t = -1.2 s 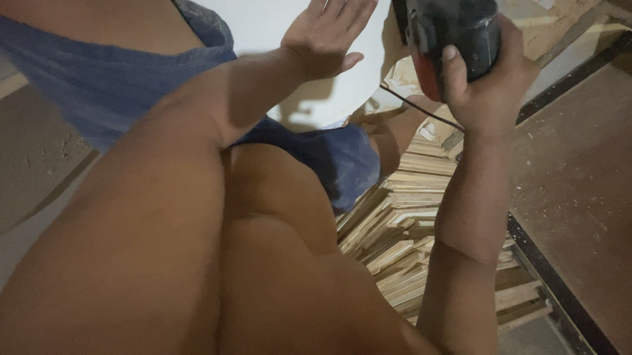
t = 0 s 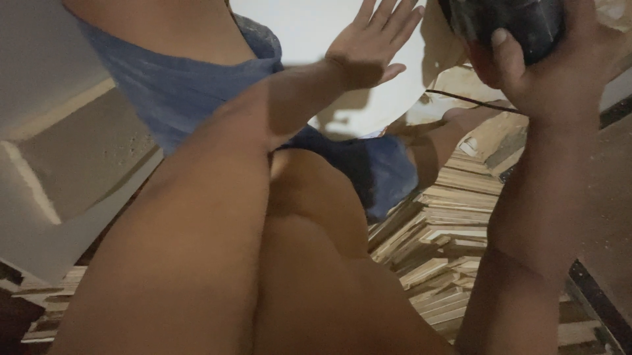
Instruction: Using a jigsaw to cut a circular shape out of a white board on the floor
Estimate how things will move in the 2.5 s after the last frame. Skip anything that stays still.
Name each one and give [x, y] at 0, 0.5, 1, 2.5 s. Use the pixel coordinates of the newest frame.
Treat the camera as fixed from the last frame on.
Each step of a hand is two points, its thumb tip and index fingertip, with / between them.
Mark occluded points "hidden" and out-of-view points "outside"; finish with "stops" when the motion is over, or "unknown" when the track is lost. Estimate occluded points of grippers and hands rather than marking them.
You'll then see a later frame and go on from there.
black and red corded jigsaw: [502, 24] [503, 10] [504, 1] outside
right hand: [501, 32]/outside [504, 20]/outside [505, 6]/outside outside

